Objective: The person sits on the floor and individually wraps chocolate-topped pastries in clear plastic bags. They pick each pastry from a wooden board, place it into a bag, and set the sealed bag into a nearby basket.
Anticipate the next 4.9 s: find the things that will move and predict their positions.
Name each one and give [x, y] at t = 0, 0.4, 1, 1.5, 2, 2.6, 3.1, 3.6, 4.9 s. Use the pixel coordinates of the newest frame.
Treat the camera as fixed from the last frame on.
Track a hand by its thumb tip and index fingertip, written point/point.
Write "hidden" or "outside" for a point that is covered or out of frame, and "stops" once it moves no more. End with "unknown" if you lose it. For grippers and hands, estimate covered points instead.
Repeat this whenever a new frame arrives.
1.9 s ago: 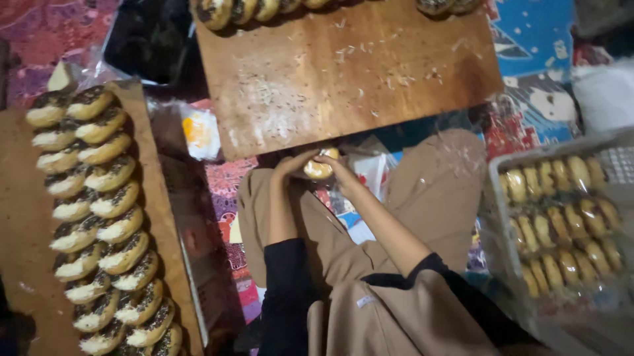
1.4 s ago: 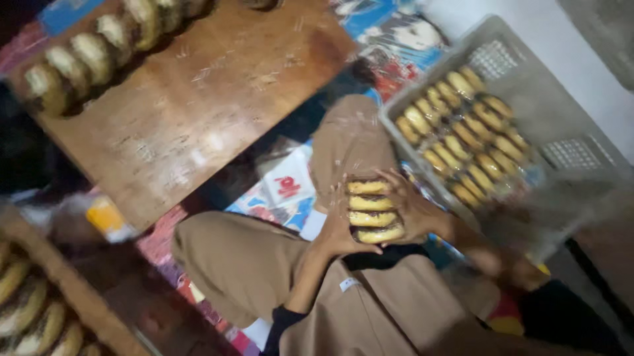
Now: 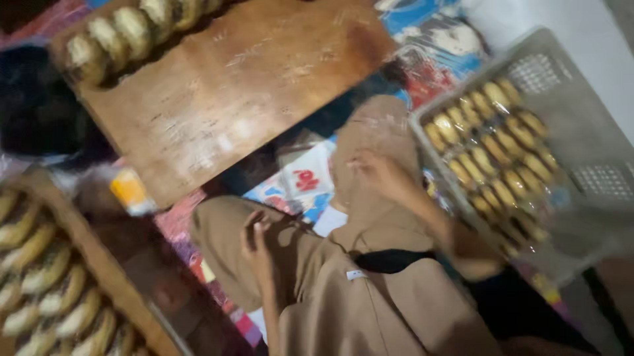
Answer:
chocolate and cheese topped donut: outside outside outside [274, 2] [290, 146] [284, 155] [308, 158] [265, 175] [260, 234]
clear plastic bag with red logo: [305, 178] [296, 179] [279, 119] [209, 162] [245, 156] [246, 179] [249, 169] [249, 182] [259, 238]
left hand: [260, 224]/[261, 213] [276, 222]/[269, 214] [261, 129]/[240, 113] [166, 172]/[182, 148] [220, 173]/[225, 143] [218, 193]/[211, 155] [220, 189]/[223, 154] [237, 193]/[223, 147] [249, 269]/[245, 265]
right hand: [360, 171]/[354, 164] [300, 164]/[302, 163] [302, 174]/[281, 132] [279, 26]/outside [290, 174]/[293, 133] [290, 187]/[287, 145] [307, 189]/[309, 147] [280, 209]/[264, 156] [312, 177]/[299, 167]

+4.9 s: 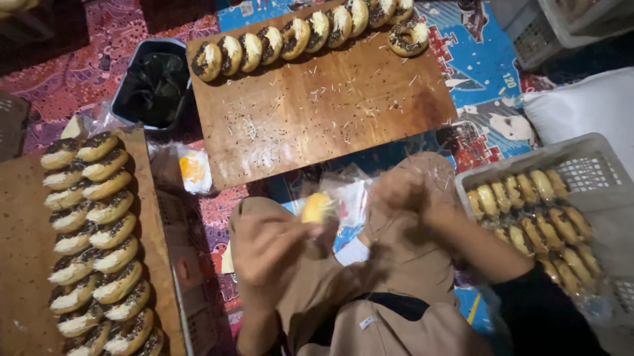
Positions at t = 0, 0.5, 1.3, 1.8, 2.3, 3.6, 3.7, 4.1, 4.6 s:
chocolate and cheese topped donut: [317, 213] [275, 202] [290, 195] stops
chocolate and cheese topped donut: [408, 39] [408, 39] [408, 39] [408, 39] [401, 36] [297, 191] [300, 190] [292, 179] [311, 190]
clear plastic bag with red logo: [317, 213] [275, 202] [290, 195] stops
clear plastic bag with red logo: hidden hidden [341, 200] [401, 151] [250, 189] [279, 183] [281, 183] [287, 175] [311, 190]
left hand: [306, 229]/[308, 220] [245, 206]/[248, 204] [329, 197]/[320, 186] [404, 195]/[400, 166] [227, 181]/[238, 177] [277, 204]/[280, 153] [290, 204]/[291, 150] [285, 177]/[300, 154] [283, 201]/[274, 191]
right hand: [365, 192]/[357, 180] [290, 194]/[298, 196] [342, 196]/[342, 195] [374, 190]/[374, 166] [395, 58]/[414, 9] [322, 210]/[312, 169] [324, 208]/[315, 168] [318, 201]/[314, 160] [326, 206]/[319, 199]

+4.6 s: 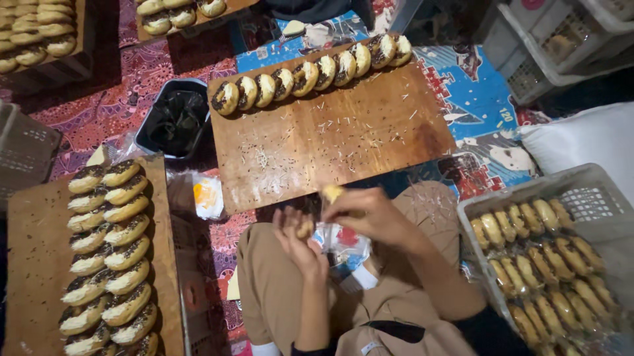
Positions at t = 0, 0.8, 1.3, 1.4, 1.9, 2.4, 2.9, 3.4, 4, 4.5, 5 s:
chocolate and cheese topped donut: [319, 210] [315, 227] [294, 245] [280, 228] [297, 257] [313, 224] [307, 219] stops
chocolate and cheese topped donut: [225, 98] [225, 98] [225, 98] [225, 98] [225, 98] [225, 98] [225, 98] [225, 98] [217, 92] [302, 182] [328, 209]
clear plastic bag with red logo: [319, 210] [316, 226] [294, 247] [280, 230] [297, 257] [313, 224] [307, 219] stops
clear plastic bag with red logo: hidden hidden hidden hidden [346, 234] [348, 234] [348, 230] [361, 184] [223, 222] [250, 185] [321, 205]
left hand: [291, 221]/[283, 211] [320, 246]/[314, 235] [265, 213]/[265, 215] [258, 208]/[258, 207] [284, 253]/[278, 257] [302, 229]/[299, 231] [338, 206]/[332, 201] [373, 217]/[374, 207] [192, 235]/[205, 217] [224, 203]/[241, 171] [315, 211]/[306, 185]
right hand: [333, 224]/[327, 217] [325, 250]/[327, 236] [323, 245]/[304, 205] [293, 219]/[293, 207] [337, 237]/[343, 229] [351, 223]/[355, 215] [355, 217]/[348, 207] [350, 201]/[351, 172] [223, 108]/[224, 78] [304, 204]/[318, 168] [345, 205]/[349, 194]

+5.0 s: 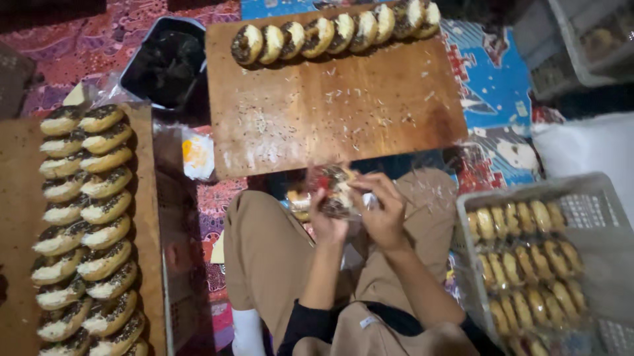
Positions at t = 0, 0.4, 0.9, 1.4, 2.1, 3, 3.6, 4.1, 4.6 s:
chocolate and cheese topped donut: [300, 211] [300, 211] [300, 211] [305, 212] [310, 213] [389, 258] [503, 308] [515, 336] hidden
chocolate and cheese topped donut: [299, 197] [299, 197] [299, 197] [303, 200] [309, 204] [394, 241] [523, 302] [530, 333] hidden
chocolate and cheese topped donut: [335, 192] [382, 244] [358, 209] [306, 210] [307, 195] [397, 227] [541, 298] [545, 331] hidden
clear plastic bag with red logo: [300, 211] [300, 211] [300, 211] [305, 212] [310, 213] [389, 258] [503, 308] [515, 336] hidden
clear plastic bag with red logo: [299, 197] [299, 197] [299, 197] [303, 200] [309, 204] [394, 241] [523, 302] [530, 333] hidden
clear plastic bag with red logo: [327, 186] [381, 244] [356, 209] [306, 212] [307, 195] [397, 227] [541, 298] [545, 331] hidden
left hand: [319, 190]/[311, 161] [359, 219]/[354, 213] [356, 230]/[354, 223] [290, 173]/[285, 177] [295, 195]/[284, 195] [403, 267]/[369, 208] [451, 314]/[459, 246] [351, 228]/[350, 215] [310, 238]/[309, 230]
right hand: [354, 190]/[360, 179] [391, 210]/[385, 204] [364, 239]/[365, 228] [341, 209]/[333, 175] [310, 190]/[318, 187] [391, 261]/[415, 218] [527, 320]/[574, 312] [595, 339]/[611, 331] [353, 192]/[355, 186]

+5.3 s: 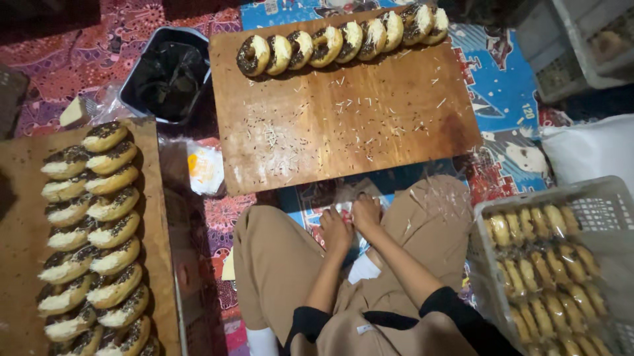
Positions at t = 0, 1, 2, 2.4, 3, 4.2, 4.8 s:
chocolate and cheese topped donut: [254, 55] [254, 55] [254, 55] [254, 55] [254, 55] [315, 189] [341, 229]
clear plastic bag with red logo: [349, 208] [356, 221] [361, 224] [360, 223] [387, 171] [290, 180] [339, 225]
left hand: [346, 222]/[331, 208] [348, 209]/[341, 204] [348, 208]/[367, 211] [362, 215]/[367, 222] [395, 216]/[402, 191] [247, 187]/[262, 157] [319, 221]/[319, 206]
right hand: [354, 211]/[355, 208] [364, 215]/[361, 212] [379, 234]/[363, 216] [369, 243]/[364, 227] [362, 193]/[370, 151] [324, 220]/[344, 157] [354, 245]/[335, 216]

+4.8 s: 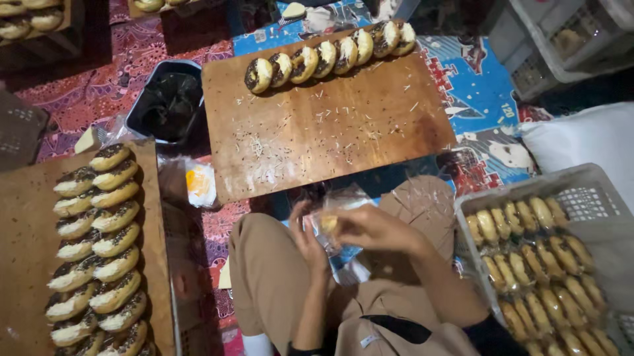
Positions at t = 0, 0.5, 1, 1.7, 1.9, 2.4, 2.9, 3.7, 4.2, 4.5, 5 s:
chocolate and cheese topped donut: [329, 223] [352, 211] [296, 233] [370, 231] [613, 286] hidden hidden hidden hidden hidden hidden
chocolate and cheese topped donut: [259, 75] [259, 75] [259, 75] [259, 75] [259, 75] [259, 75] [259, 75] [259, 75] [259, 75] [261, 75] [313, 171]
clear plastic bag with red logo: [329, 222] [352, 211] [296, 231] [371, 231] [615, 286] hidden hidden hidden hidden hidden hidden
clear plastic bag with red logo: hidden hidden hidden hidden [352, 227] [352, 227] [357, 225] [359, 207] [279, 175] [242, 189] [291, 177]
left hand: [310, 219]/[311, 205] [345, 227]/[340, 224] [265, 200]/[268, 201] [336, 256]/[326, 241] [363, 249]/[362, 233] [323, 244]/[323, 241] [302, 274]/[302, 272] [371, 213]/[370, 202] [254, 169]/[256, 160] [219, 186]/[230, 179] [261, 180]/[279, 155]
right hand: [338, 235]/[318, 207] [349, 239]/[345, 225] [331, 217]/[315, 180] [371, 234]/[368, 222] [594, 289]/[609, 276] outside [359, 207]/[360, 205] [374, 228]/[366, 218] [309, 207]/[277, 180] [261, 99]/[255, 58] [312, 192]/[317, 149]

